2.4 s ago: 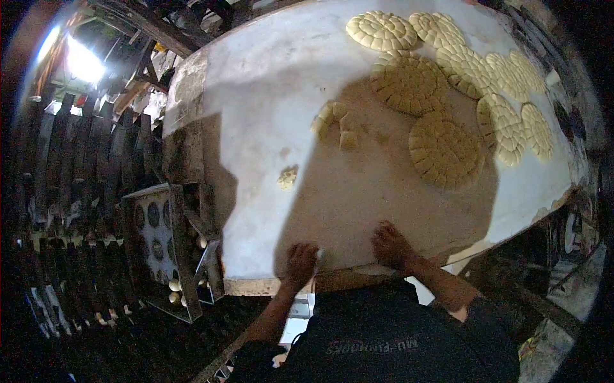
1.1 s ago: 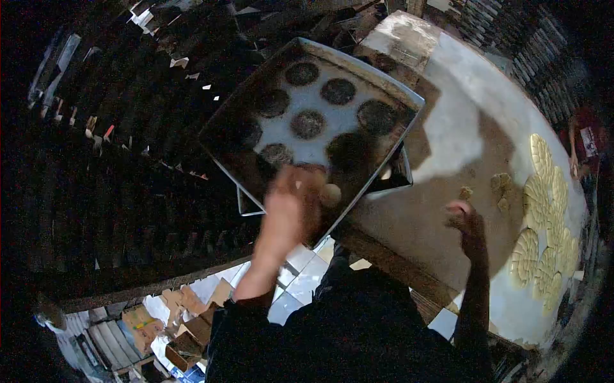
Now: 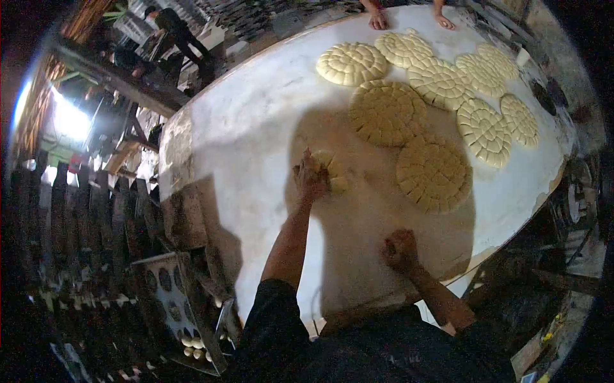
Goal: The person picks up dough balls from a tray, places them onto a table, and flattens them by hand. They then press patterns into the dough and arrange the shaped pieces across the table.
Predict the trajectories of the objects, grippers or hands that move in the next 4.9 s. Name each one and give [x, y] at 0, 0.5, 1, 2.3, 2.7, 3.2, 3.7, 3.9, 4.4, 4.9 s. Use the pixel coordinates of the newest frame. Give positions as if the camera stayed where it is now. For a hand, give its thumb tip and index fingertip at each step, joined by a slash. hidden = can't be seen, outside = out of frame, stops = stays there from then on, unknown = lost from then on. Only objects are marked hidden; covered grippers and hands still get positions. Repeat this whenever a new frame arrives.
dough ball: hidden [316, 232] [269, 336] [278, 273] [258, 289] [256, 342] [178, 347] stops
dough ball: hidden hidden [310, 304] [381, 228] [395, 212] [388, 232] [178, 336] stops
dough ball: hidden hidden hidden hidden hidden hidden hidden hidden [325, 206] [311, 278]
dough ball: hidden hidden hidden hidden hidden hidden hidden hidden [339, 194] [344, 216]
left hand: [321, 170]/[308, 152] [326, 232]/[314, 227] [271, 338]/[265, 331] [282, 266]/[279, 263] [259, 283]/[257, 280] [261, 346]/[251, 336] [181, 350]/[172, 343] [171, 353]/[158, 348] [337, 210]/[318, 200] [320, 276]/[307, 271]
right hand: [386, 244]/[389, 240] [344, 235]/[337, 218] [309, 312]/[306, 296] [367, 234]/[371, 224] [382, 209]/[386, 204] [374, 236]/[373, 228] [176, 347]/[169, 342] [177, 338]/[172, 333] [371, 234]/[373, 227] [352, 226]/[344, 208]

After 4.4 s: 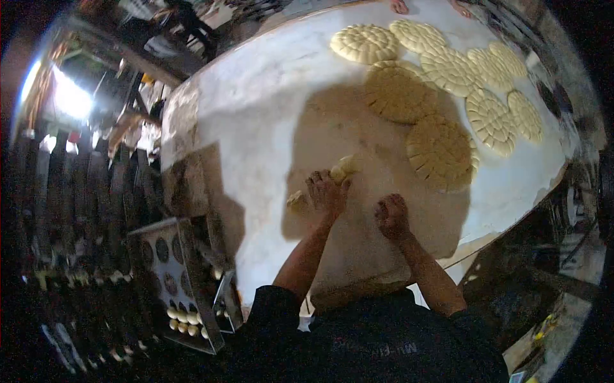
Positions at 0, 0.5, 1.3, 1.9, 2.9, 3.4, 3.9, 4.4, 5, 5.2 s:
dough ball: [336, 175] [317, 244] [285, 288] [301, 278] [293, 287] [163, 320] stops
dough ball: [349, 165] [353, 186] [387, 252] [405, 239] [421, 189] [154, 317] [163, 310] stops
dough ball: hidden hidden hidden hidden hidden hidden hidden [362, 112] [360, 135] [326, 222]
dough ball: hidden hidden [337, 176] [337, 176] [337, 176] [337, 176] [337, 176] [423, 225] [414, 214] [411, 226]
left hand: [347, 180]/[328, 170] [326, 248]/[313, 242] [295, 290]/[287, 286] [314, 274]/[311, 268] [297, 287]/[295, 276] [164, 324]/[163, 324] [184, 344]/[180, 339] [365, 114]/[365, 109] [366, 134]/[357, 131] [336, 219]/[328, 212]
right hand: [380, 207]/[382, 200] [361, 198]/[354, 179] [384, 253]/[389, 246] [392, 240]/[392, 229] [403, 194]/[408, 191] [148, 328]/[141, 324] [307, 170]/[318, 153] [416, 228]/[415, 219] [407, 214]/[407, 207] [404, 221]/[409, 215]

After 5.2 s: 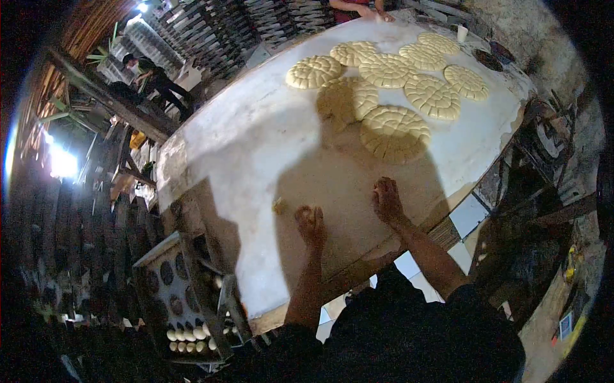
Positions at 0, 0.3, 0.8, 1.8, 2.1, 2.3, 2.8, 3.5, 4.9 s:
dough ball: [308, 215] [293, 272] [315, 240] [305, 261] [192, 336] [172, 349] [167, 347] stops
dough ball: [382, 195] [379, 215] [359, 219] [364, 195] [304, 194] [159, 312] [163, 333] stops
dough ball: hidden hidden hidden hidden hidden hidden hidden [320, 113] [317, 236]
left hand: [315, 209]/[308, 207] [306, 270]/[300, 265] [326, 237]/[321, 235] [309, 257]/[304, 249] [184, 339]/[174, 334] [170, 344]/[166, 341] [228, 307]/[215, 301] [326, 108]/[312, 110] [330, 225]/[321, 225]
right hand: [373, 192]/[376, 186] [370, 218]/[372, 211] [352, 224]/[351, 214] [351, 195]/[352, 190] [295, 199]/[286, 191] [152, 324]/[141, 315] [190, 246]/[187, 242] [391, 178]/[394, 173] [353, 215]/[356, 206]

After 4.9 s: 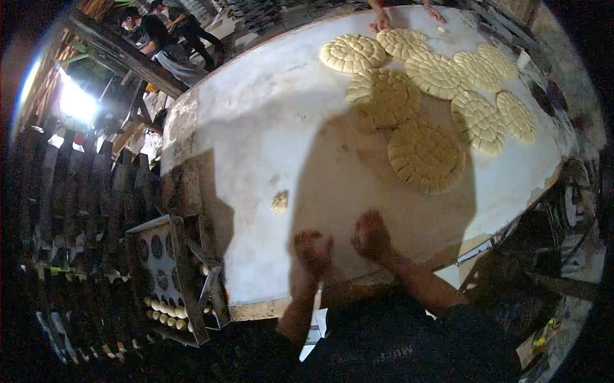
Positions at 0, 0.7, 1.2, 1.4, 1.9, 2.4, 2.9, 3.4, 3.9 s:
dough ball: [313, 248] [276, 267] [276, 302] [171, 304] [174, 298] stops
dough ball: [367, 233] [394, 207] [408, 217] [287, 249] [182, 296] stops
dough ball: hidden hidden hidden hidden hidden hidden [367, 138] [323, 291] [281, 278]
dough ball: hidden hidden hidden hidden hidden hidden hidden [339, 292] [408, 253]
left hand: [329, 242]/[320, 239] [288, 255]/[281, 246] [278, 306]/[275, 292] [169, 313]/[163, 303] [155, 315]/[146, 311] [365, 153]/[357, 143] [364, 138]/[361, 139] [320, 290]/[325, 282] [293, 279]/[287, 268]
right hand: [356, 237]/[361, 228] [382, 207]/[384, 197] [391, 226]/[390, 219] [266, 266]/[264, 255] [198, 291]/[195, 286] [450, 312]/[436, 309] [457, 339]/[439, 332] [336, 303]/[340, 283] [393, 253]/[400, 248]

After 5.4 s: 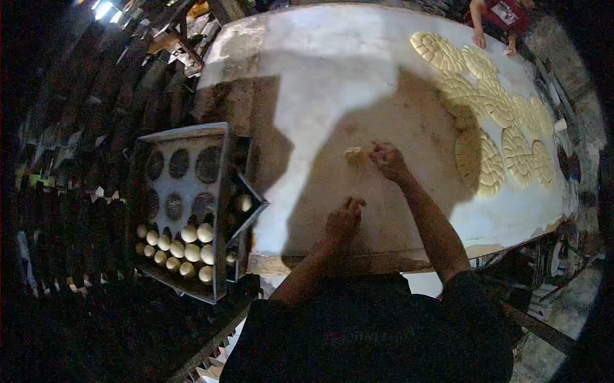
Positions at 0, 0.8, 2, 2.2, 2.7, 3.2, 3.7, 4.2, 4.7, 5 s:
dough ball: [347, 216] [404, 197] [371, 260] [374, 251] [363, 202] [350, 189] [347, 185] [210, 223] hidden hidden
dough ball: [380, 156] [417, 198] [397, 255] [425, 222] [425, 203] [425, 189] [435, 182] [361, 183] [207, 205] [207, 205]
left hand: [358, 213]/[360, 208] [419, 196]/[416, 192] [385, 264]/[386, 253] [386, 260]/[387, 251] [385, 202]/[379, 195] [362, 180]/[357, 181] [356, 178]/[356, 177] [206, 234]/[198, 213] [188, 200]/[171, 172] [393, 123]/[398, 101]
right hand: [370, 151]/[375, 147] [422, 194]/[418, 194] [390, 258]/[394, 259] [420, 223]/[425, 224] [420, 204]/[426, 196] [423, 187]/[426, 179] [428, 171]/[432, 170] [343, 182]/[343, 178] [266, 181]/[265, 176] [406, 178]/[410, 179]

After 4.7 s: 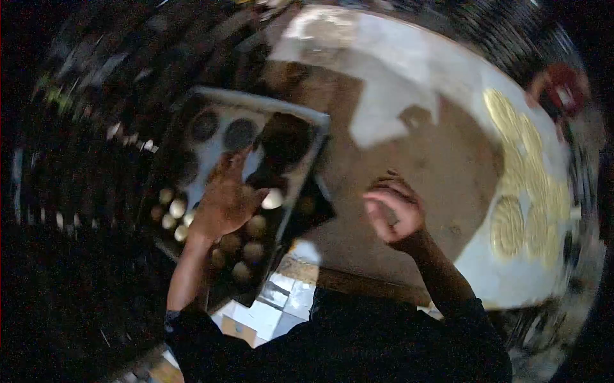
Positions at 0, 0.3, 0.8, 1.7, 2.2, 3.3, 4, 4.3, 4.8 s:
dough ball: hidden hidden [491, 142] [432, 248] [401, 249] [425, 219] [253, 172] hidden hidden
dough ball: hidden hidden hidden [441, 256] [470, 283] [474, 236] [299, 177] [284, 171] hidden
left hand: [263, 189]/[250, 148] [478, 183]/[484, 164] [499, 143]/[489, 137] [435, 248]/[435, 239] [411, 260]/[413, 248] [433, 219]/[435, 216] [258, 177]/[254, 158] [271, 160]/[260, 126] [502, 191]/[494, 182]
right hand: [372, 203]/[374, 198] [456, 227]/[459, 229] [487, 265]/[489, 265] [449, 261]/[450, 253] [468, 281]/[474, 278] [474, 229]/[477, 227] [296, 193]/[293, 173] [359, 193]/[363, 186] [472, 268]/[476, 267]

